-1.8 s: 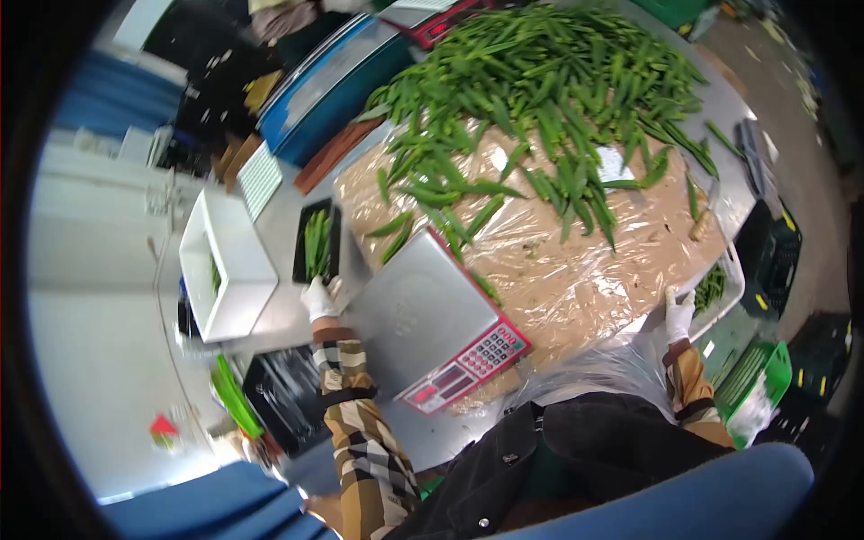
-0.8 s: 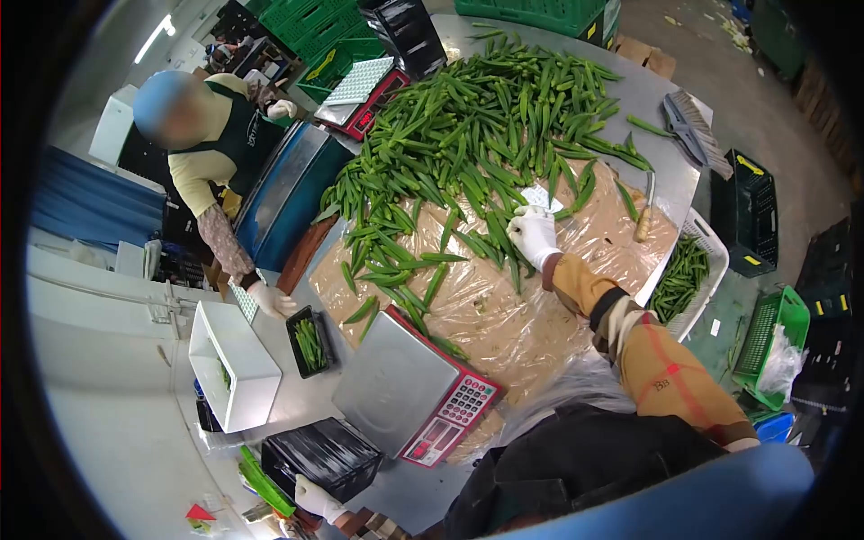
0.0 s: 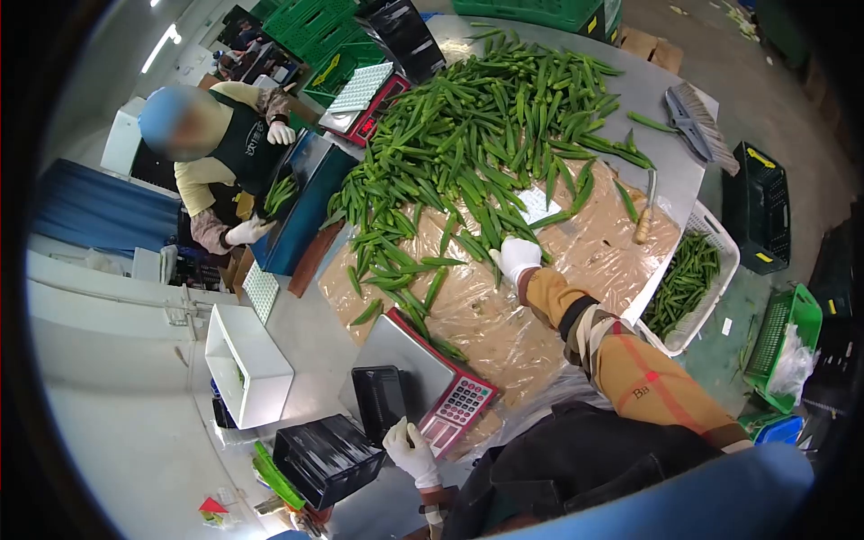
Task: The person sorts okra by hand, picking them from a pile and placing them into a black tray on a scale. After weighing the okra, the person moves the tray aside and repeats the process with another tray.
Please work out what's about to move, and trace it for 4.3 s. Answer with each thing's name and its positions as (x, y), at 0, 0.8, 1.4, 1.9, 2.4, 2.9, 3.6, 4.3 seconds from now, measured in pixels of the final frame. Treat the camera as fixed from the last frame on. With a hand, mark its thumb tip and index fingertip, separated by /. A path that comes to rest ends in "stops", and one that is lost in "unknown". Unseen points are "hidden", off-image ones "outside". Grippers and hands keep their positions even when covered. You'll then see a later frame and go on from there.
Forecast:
left hand: (410, 428)/(405, 421) (404, 429)/(401, 422) (415, 336)/(400, 318) (442, 190)/(422, 170) (465, 165)/(452, 135) (514, 255)/(500, 217) (540, 360)/(523, 320) (499, 332)/(497, 309)
right hand: (488, 254)/(510, 248) (530, 296)/(544, 300) (626, 255)/(629, 237) (506, 133)/(506, 109) (486, 143)/(481, 118) (539, 239)/(513, 207) (539, 280)/(522, 250) (584, 292)/(572, 278)

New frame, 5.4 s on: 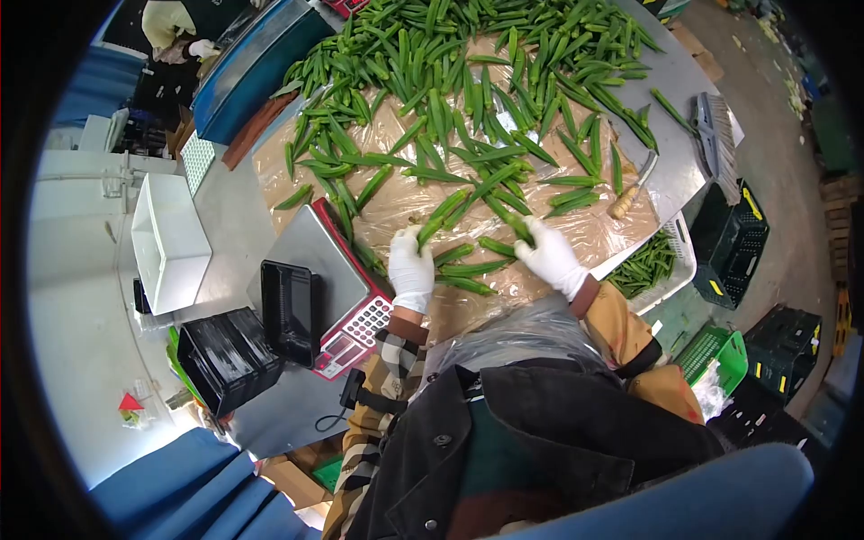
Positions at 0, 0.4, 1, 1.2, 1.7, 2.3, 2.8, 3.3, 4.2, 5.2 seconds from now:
black plastic tray: (292, 312) (292, 312) (292, 312) (292, 312) (292, 312) (292, 312) (292, 312) (292, 312) (287, 310) (241, 229)
bunch of green okra: (427, 232) (407, 247) (422, 273) (458, 268) (452, 215) (442, 241) (421, 249) (239, 230) stops
bunch of green okra: (517, 227) (491, 234) (510, 249) (546, 227) (559, 184) (554, 191) hidden hidden hidden hidden
green okra pod: hidden (467, 284) (467, 284) (467, 284) (467, 284) (467, 284) (467, 284) (467, 284) (467, 284) (411, 275)
left hand: (424, 245)/(421, 228) (411, 257)/(391, 238) (429, 278)/(419, 256) (460, 275)/(455, 257) (451, 231)/(444, 208) (461, 238)/(458, 230) (398, 262)/(396, 241) (240, 307)/(254, 295) (290, 350)/(292, 343) (357, 298)/(364, 279)
right hand: (518, 243)/(522, 222) (496, 252)/(502, 231) (512, 255)/(501, 240) (540, 244)/(530, 233) (573, 210)/(573, 178) (556, 214)/(566, 185) (411, 286)/(409, 247) (327, 314)/(321, 305) (552, 243)/(551, 244) (422, 304)/(421, 291)

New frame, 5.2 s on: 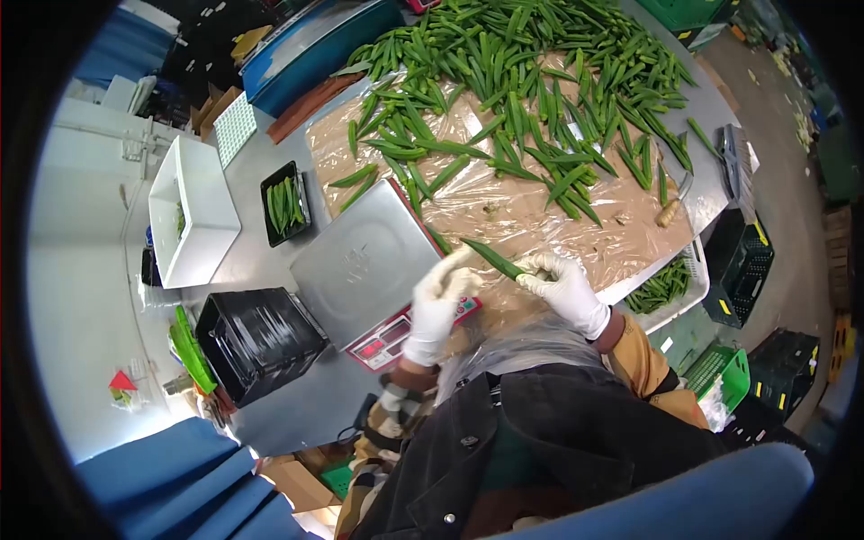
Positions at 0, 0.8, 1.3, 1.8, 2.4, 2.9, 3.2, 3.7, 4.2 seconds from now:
black plastic tray: hidden hidden hidden hidden (308, 275) (353, 277) stops
bunch of green okra: hidden hidden hidden hidden hidden (603, 140) (599, 137) (576, 147) (594, 166)
green okra pod: (494, 259) (514, 260) (612, 251) (604, 250) (625, 171) hidden hidden hidden hidden
left hand: (461, 270)/(463, 253) (433, 316)/(441, 321) (234, 370)/(204, 370) (238, 341)/(229, 338) (324, 322)/(316, 314) (457, 143)/(453, 128) (486, 135)/(484, 120) (506, 174)/(514, 160) (520, 126)/(513, 127)
right hand: (522, 281)/(519, 270) (542, 296)/(533, 292) (614, 262)/(601, 247) (596, 258)/(588, 251) (631, 178)/(634, 165) (609, 156)/(613, 141) (602, 152)/(605, 139) (586, 163)/(585, 152) (599, 179)/(601, 165)

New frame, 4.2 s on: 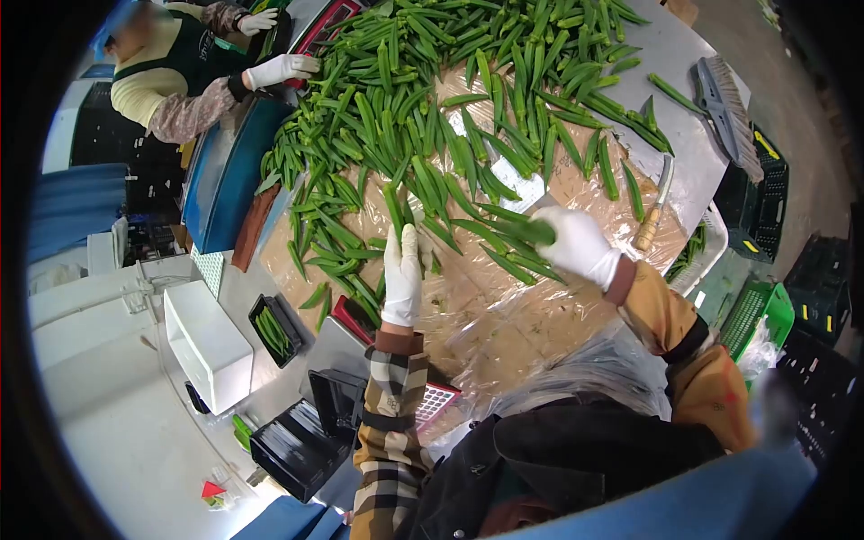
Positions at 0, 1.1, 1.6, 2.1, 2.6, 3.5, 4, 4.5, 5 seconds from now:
curved knife with wooden handle: (657, 207) (657, 207) (657, 207) (657, 207) (657, 207) (662, 201) (534, 419) (589, 441) (686, 329)
bunch of green okra: (527, 232) (533, 242) (520, 291) (434, 368) (333, 423) stops
few green okra pods: hidden hidden hidden hidden hidden (413, 420) (491, 411) (536, 436) (529, 440)
left hand: (418, 231)/(418, 223) (504, 270)/(509, 249) (511, 317)/(487, 278) (422, 399)/(409, 374) (324, 440)/(314, 429) (417, 421)/(416, 401) (506, 411)/(506, 394) (550, 436)/(556, 419) (543, 447)/(551, 426)
right hand: (538, 245)/(538, 222) (546, 262)/(553, 237) (523, 315)/(516, 303) (428, 405)/(422, 388) (324, 451)/(324, 437) (653, 212)/(661, 199) (550, 409)/(548, 385) (590, 420)/(599, 410) (673, 327)/(671, 329)

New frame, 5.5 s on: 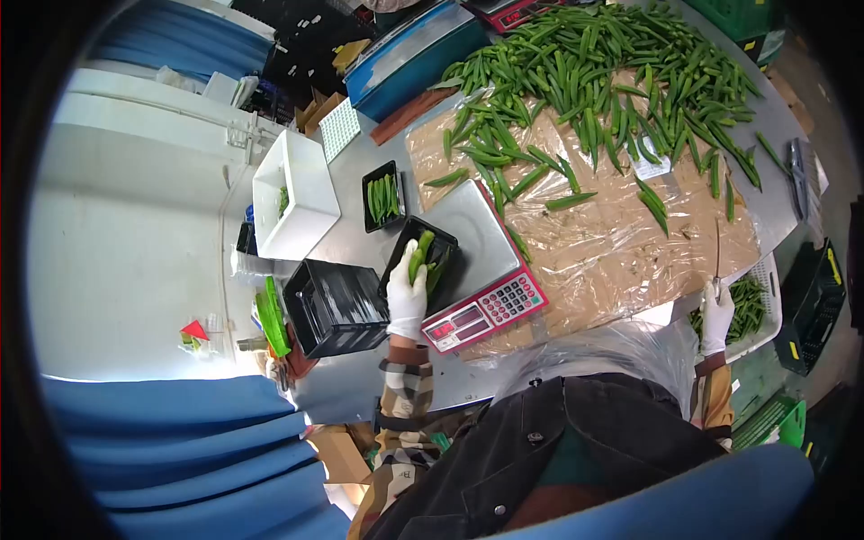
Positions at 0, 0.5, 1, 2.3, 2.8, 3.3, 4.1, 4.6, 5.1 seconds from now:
black plastic tray: (424, 265) (424, 265) (424, 265) (414, 237) (460, 236) (410, 210) (376, 195) stops
black plastic tray: hidden hidden hidden hidden hidden hidden hidden (262, 292) (451, 255)
curved knife with wooden handle: (717, 273) (698, 249) (700, 250) (753, 226) stops
few green okra pods: (420, 255) (334, 313) (395, 264) hidden hidden hidden hidden hidden hidden
green okra pod: (653, 207) (653, 207) (653, 207) (652, 203) (571, 180) hidden hidden hidden hidden
left hand: (421, 265)/(411, 244) (345, 303)/(341, 293) (389, 276)/(377, 260) (404, 278)/(404, 277) (435, 277)/(433, 268) (399, 254)/(403, 248) (320, 294)/(309, 292) (294, 305)/(288, 302) (460, 270)/(452, 251)
right hand: (709, 285)/(707, 282) (693, 256)/(694, 252) (693, 256)/(695, 251) (657, 238)/(660, 213) (584, 198)/(584, 184) (571, 220)/(565, 210) (613, 238)/(613, 232) (699, 218)/(702, 208) (707, 191)/(715, 173)

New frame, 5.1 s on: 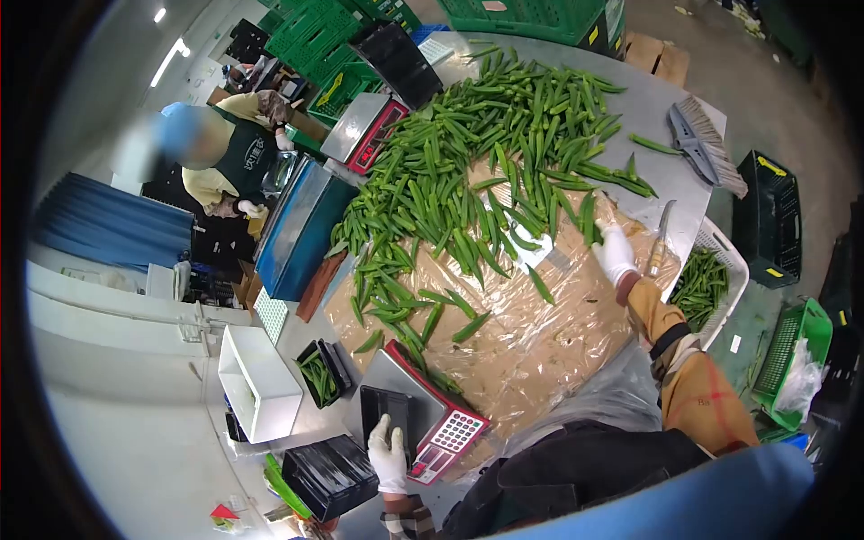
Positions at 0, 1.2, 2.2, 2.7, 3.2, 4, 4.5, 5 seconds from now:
bunch of green okra: hidden hidden hidden (511, 371) (512, 364) (499, 359) (539, 372) (492, 358)
left hand: (397, 432)/(386, 419) (439, 199)/(416, 175) (551, 390)/(537, 357) (496, 385)/(488, 373) (506, 374)/(507, 359) (508, 365)/(496, 363) (537, 388)/(522, 366) (503, 367)/(486, 361)
right hand: (596, 244)/(597, 221) (525, 136)/(547, 113) (584, 325)/(559, 301) (544, 322)/(532, 312) (573, 330)/(570, 321) (544, 352)/(543, 341) (601, 331)/(601, 314) (562, 322)/(547, 303)

